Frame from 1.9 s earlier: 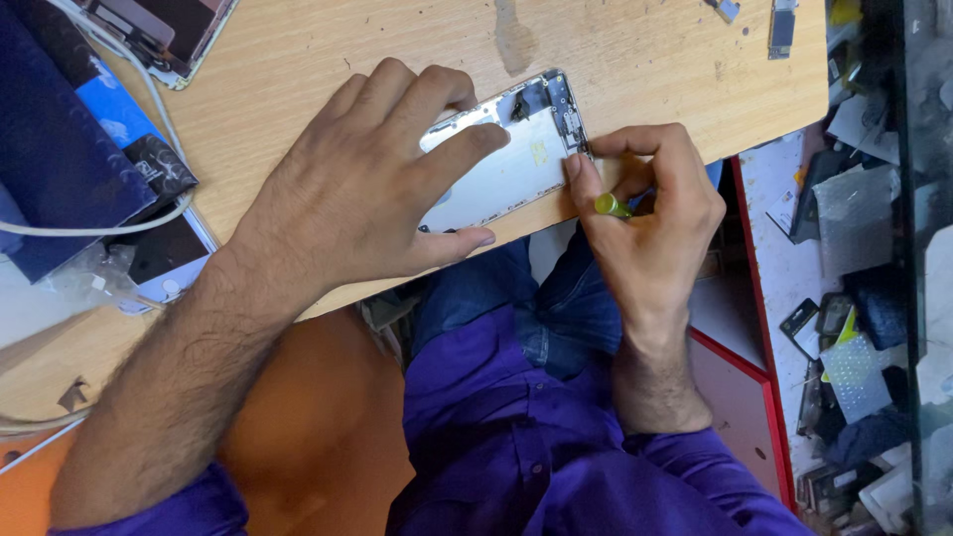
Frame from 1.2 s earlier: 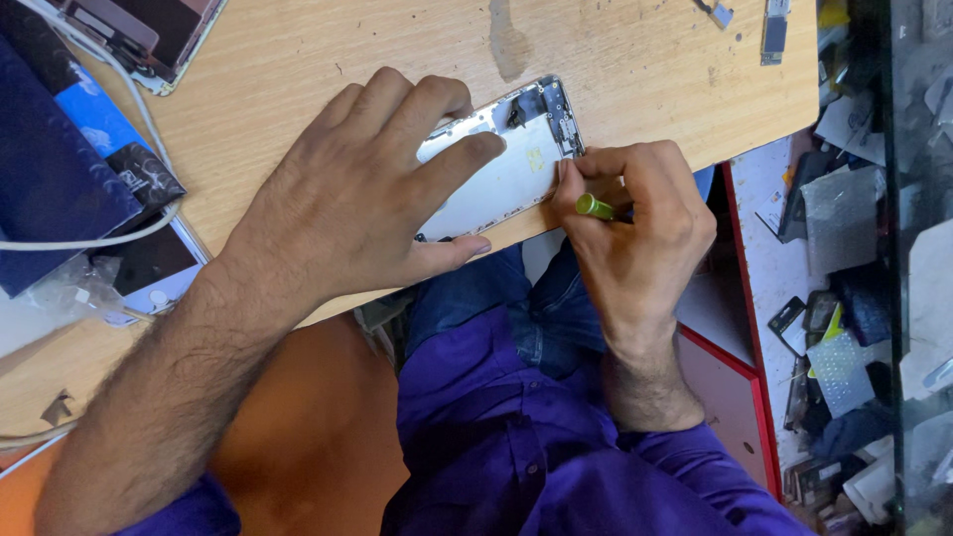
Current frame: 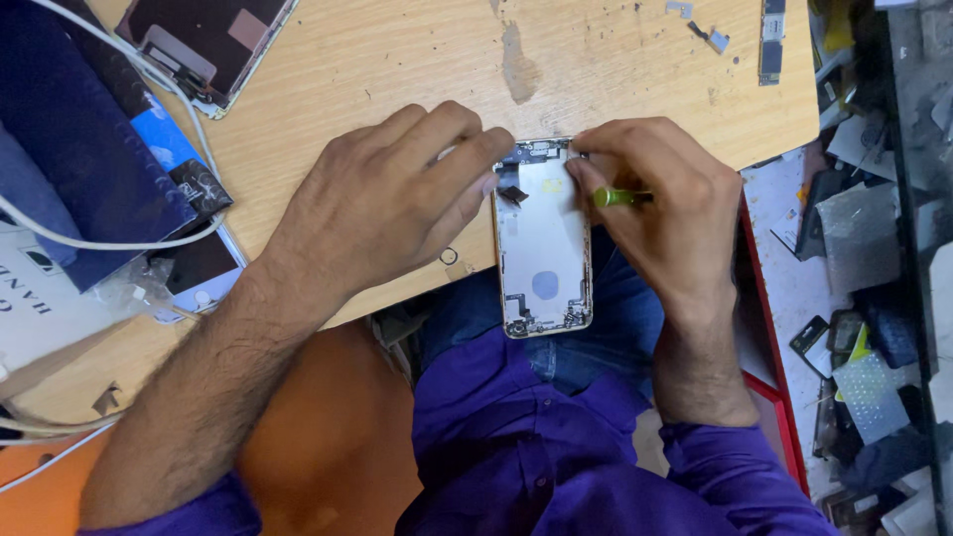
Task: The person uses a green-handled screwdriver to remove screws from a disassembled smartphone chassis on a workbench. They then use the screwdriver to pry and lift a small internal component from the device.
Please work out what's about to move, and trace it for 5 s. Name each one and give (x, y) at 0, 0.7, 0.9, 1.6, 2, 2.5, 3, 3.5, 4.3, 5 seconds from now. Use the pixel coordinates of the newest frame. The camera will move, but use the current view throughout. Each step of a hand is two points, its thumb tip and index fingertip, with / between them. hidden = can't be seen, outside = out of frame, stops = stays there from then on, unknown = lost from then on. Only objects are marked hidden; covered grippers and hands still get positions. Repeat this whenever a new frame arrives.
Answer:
green-handled screwdriver: (624, 198) (608, 197) (607, 198) (606, 188) (597, 201) (599, 181) (603, 162) (588, 124) (570, 137) (574, 168)
left hand: (483, 186)/(494, 144) (484, 210)/(496, 165) (486, 215)/(498, 165) (485, 220)/(497, 169) (482, 227)/(492, 167) (480, 231)/(485, 169) (482, 227)/(484, 163) (482, 225)/(482, 163) (482, 225)/(481, 168) (485, 226)/(475, 169)
right hand: (573, 168)/(584, 141) (567, 169)/(581, 152) (567, 178)/(572, 152) (561, 163)/(564, 129) (560, 160)/(565, 141) (554, 156)/(552, 129) (553, 144)/(555, 125) (561, 143)/(560, 120) (544, 147)/(539, 123) (541, 160)/(534, 129)

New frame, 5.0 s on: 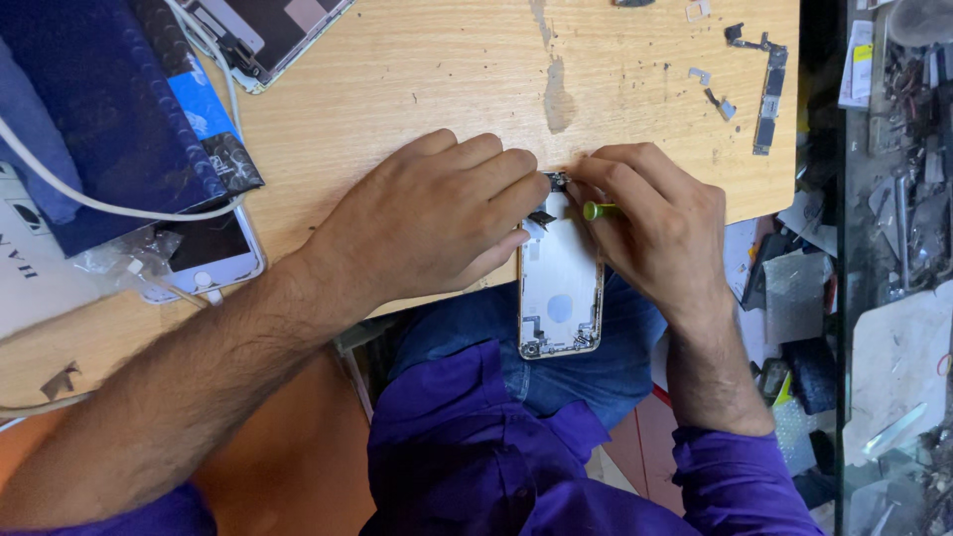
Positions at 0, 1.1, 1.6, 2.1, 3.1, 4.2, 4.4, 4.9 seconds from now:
silver smartphone chassis: (561, 265) (562, 263) (563, 265) (583, 275) (569, 289) (576, 270) (558, 258) (551, 245)
green-handled screwdriver: (608, 211) (592, 235) (604, 245) (605, 237) (578, 217) (582, 197) (591, 189) (589, 184)
left hand: (519, 253)/(523, 198) (520, 236)/(542, 180) (516, 240)/(536, 185) (532, 231)/(563, 176) (496, 232)/(520, 183) (533, 229)/(547, 178) (527, 223)/(542, 164) (528, 215)/(547, 139)
right hand: (575, 199)/(578, 169) (562, 216)/(558, 193) (569, 205)/(557, 182) (586, 218)/(586, 174) (573, 210)/(588, 182) (571, 186)/(579, 159) (571, 171)/(575, 154) (572, 181)/(618, 128)

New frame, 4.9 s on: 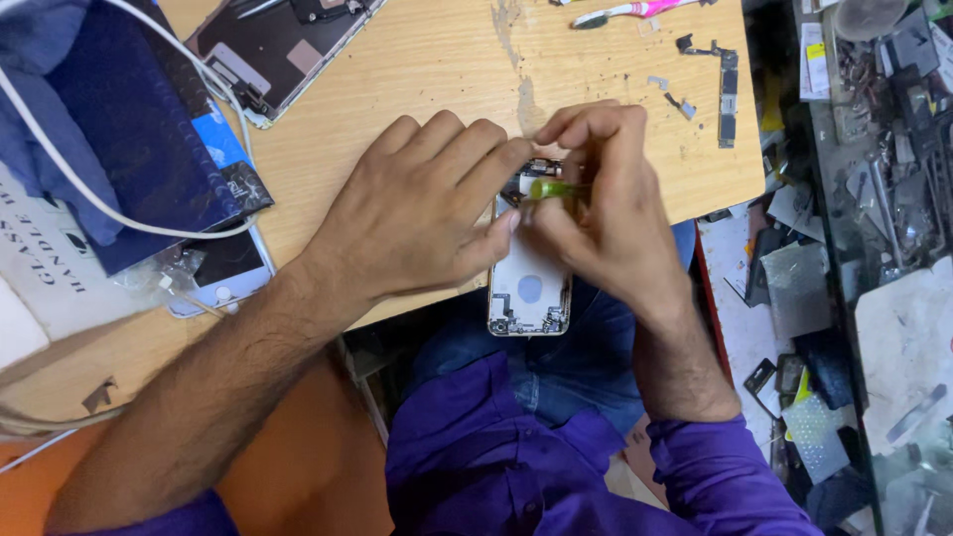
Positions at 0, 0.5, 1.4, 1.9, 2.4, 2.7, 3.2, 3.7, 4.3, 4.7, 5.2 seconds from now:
silver smartphone chassis: (532, 247) (543, 155) stops
green-handled screwdriver: (560, 189) (490, 232) hidden hidden hidden (311, 140) (505, 150) (672, 16) outside outside outside
left hand: (506, 222)/(513, 153) (519, 146)/(465, 179) (540, 30)/(499, 93) unknown
right hand: (546, 189)/(576, 136) (550, 263)/(560, 193) (940, 501)/(936, 506) outside outside outside (647, 221)/(649, 182) (670, 68)/(647, 28) (752, 2)/outside outside outside

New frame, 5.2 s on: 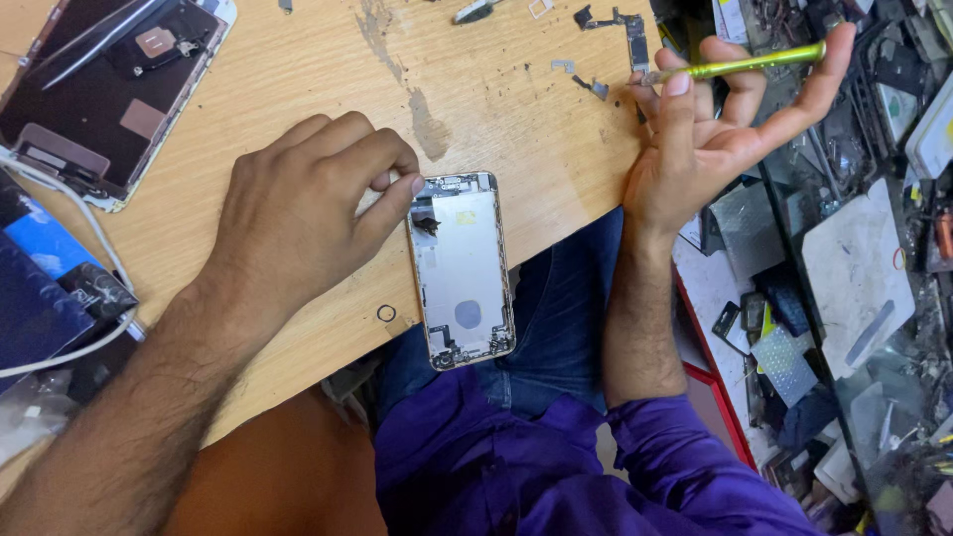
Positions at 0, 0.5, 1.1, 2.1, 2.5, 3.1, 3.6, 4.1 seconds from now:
green-handled screwdriver: (730, 67) (750, 88) (669, 91) (566, 126) (563, 131) (571, 139) (573, 121) (453, 145)
left hand: (411, 187)/(396, 178) (412, 188)/(395, 179) (400, 178)/(389, 177) (447, 222)/(432, 179) (447, 225)/(427, 188) (443, 219)/(419, 199) (396, 197)/(374, 151) (392, 189)/(374, 170)
right hand: (678, 79)/(832, 73) (693, 90)/(842, 103) (623, 112)/(771, 75) (507, 168)/(664, 81) (495, 167)/(671, 82) (492, 174)/(681, 106) (506, 155)/(691, 88) (433, 177)/(488, 99)

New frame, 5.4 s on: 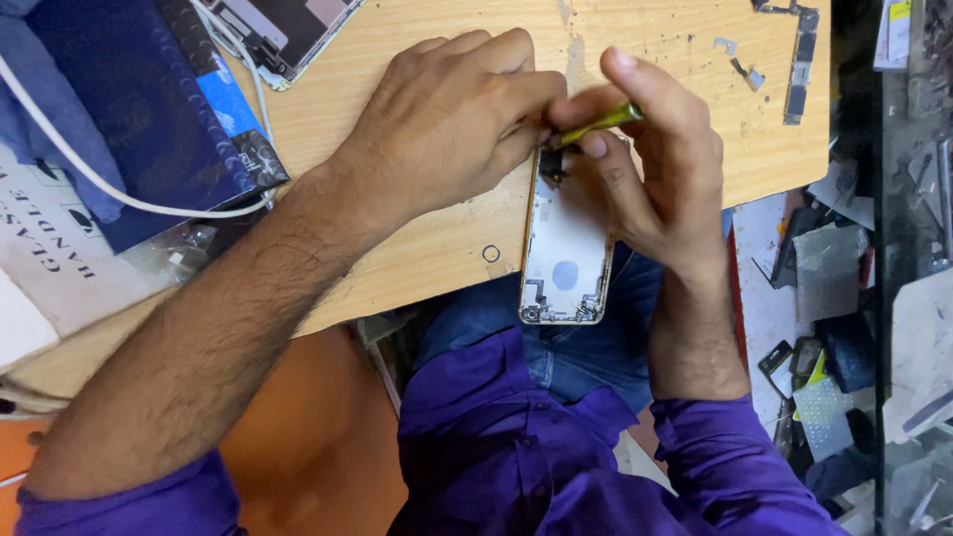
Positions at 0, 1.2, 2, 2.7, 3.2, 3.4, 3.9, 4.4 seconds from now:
green-handled screwdriver: (596, 125) (778, 96) (759, 97) (748, 111) (752, 113) (748, 113) (677, 64) (653, 69)
left hand: (541, 134)/(537, 112) (539, 128)/(536, 109) (598, 152)/(601, 111) (608, 157)/(588, 135) (605, 153)/(572, 138) (607, 157)/(577, 137) (534, 136)/(534, 85) (541, 149)/(532, 85)
right hand: (571, 130)/(611, 69) (697, 100)/(927, 35) (694, 119)/(889, 68) (673, 123)/(877, 95) (673, 118)/(884, 105) (666, 122)/(877, 97) (619, 88)/outside (584, 103)/(740, 13)

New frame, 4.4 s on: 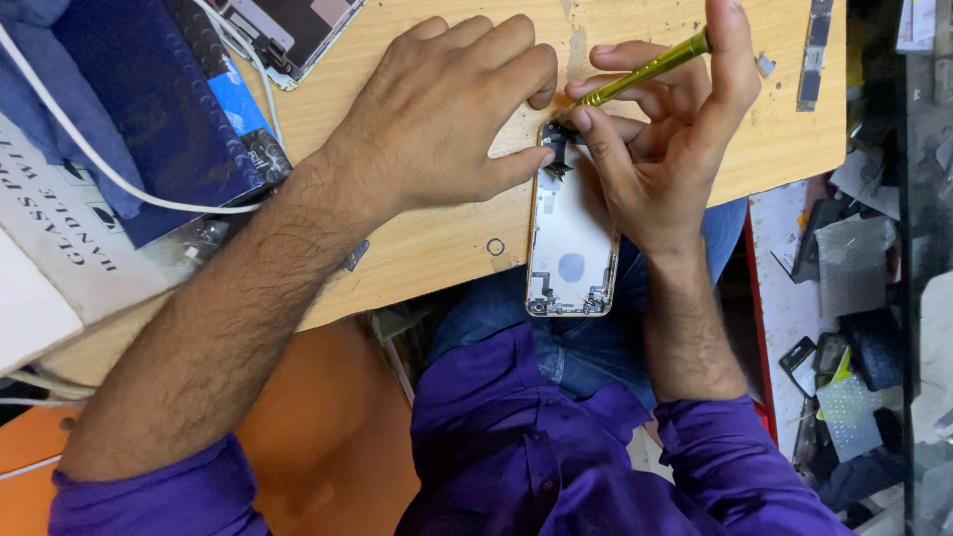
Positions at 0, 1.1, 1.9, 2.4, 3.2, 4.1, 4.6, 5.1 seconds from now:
green-handled screwdriver: (643, 71) (611, 85) (715, 94) (610, 198) (590, 219) (610, 193) (597, 206) (588, 212)
left hand: (538, 155)/(526, 92) (528, 152)/(519, 86) (530, 163)/(506, 101) (521, 164)/(509, 103) (575, 188)/(583, 151) (545, 167)/(560, 132) (530, 152)/(556, 138) (529, 147)/(554, 137)
right hand: (579, 108)/(724, 13) (557, 109)/(608, 21) (653, 108)/(716, 39) (610, 210)/(595, 177) (603, 225)/(608, 207) (591, 193)/(574, 156) (603, 202)/(561, 155) (593, 190)/(559, 163)

